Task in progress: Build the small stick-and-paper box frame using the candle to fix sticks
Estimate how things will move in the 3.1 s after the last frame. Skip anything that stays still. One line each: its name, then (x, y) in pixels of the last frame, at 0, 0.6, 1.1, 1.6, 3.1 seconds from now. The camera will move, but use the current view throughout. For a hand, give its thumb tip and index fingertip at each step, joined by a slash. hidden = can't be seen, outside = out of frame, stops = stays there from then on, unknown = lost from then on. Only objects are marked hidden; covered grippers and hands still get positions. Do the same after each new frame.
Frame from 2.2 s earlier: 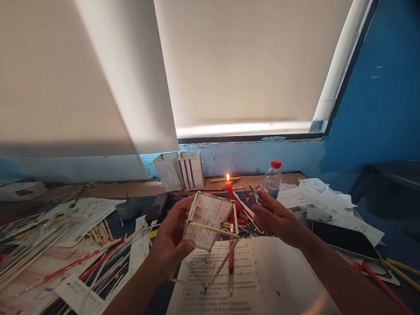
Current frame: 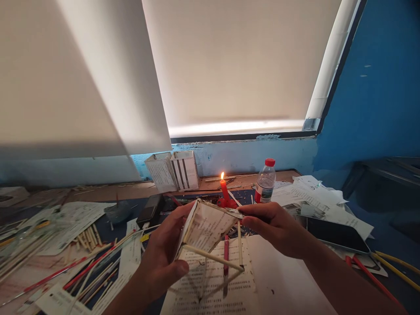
left hand: (185, 264)/(197, 207) (187, 276)/(199, 208) (189, 278)/(202, 208) (186, 289)/(200, 209) (185, 295)/(201, 212)
right hand: (241, 221)/(234, 227) (241, 221)/(236, 228) (243, 219)/(233, 222) (241, 220)/(241, 230) (235, 219)/(228, 222)

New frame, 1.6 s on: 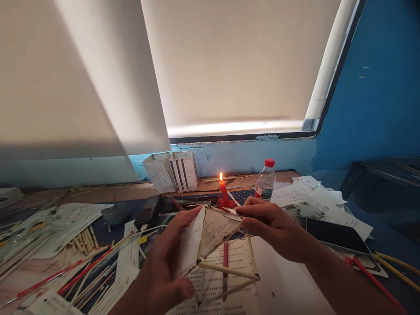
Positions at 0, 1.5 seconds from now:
right hand: (241, 222)/(241, 232) (235, 220)/(228, 224)

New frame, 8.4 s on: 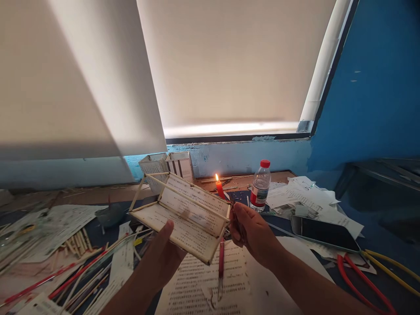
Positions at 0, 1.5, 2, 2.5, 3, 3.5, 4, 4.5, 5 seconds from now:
stick-and-paper box frame: (184, 215) (178, 212) (177, 213) (171, 211) (181, 217) (192, 209) (194, 201) (207, 214) (197, 235)
small metal snips: (231, 219) (223, 225) (223, 225) (222, 227) (245, 208) (243, 210) (241, 211) (236, 216) (220, 229)
left hand: (170, 219)/(181, 200) (150, 217)/(174, 199) (150, 219)/(174, 199) (151, 218)/(172, 199) (169, 230)/(182, 204) (198, 240)/(206, 214) (185, 227)/(193, 203) (182, 235)/(203, 207) (171, 220)/(193, 203)
right hand: (234, 203)/(232, 222) (220, 227)/(218, 239) (221, 228)/(218, 238) (226, 218)/(226, 227) (233, 209)/(235, 216) (228, 210)/(230, 220) (227, 210)/(228, 220) (224, 217)/(226, 223) (211, 234)/(208, 250)

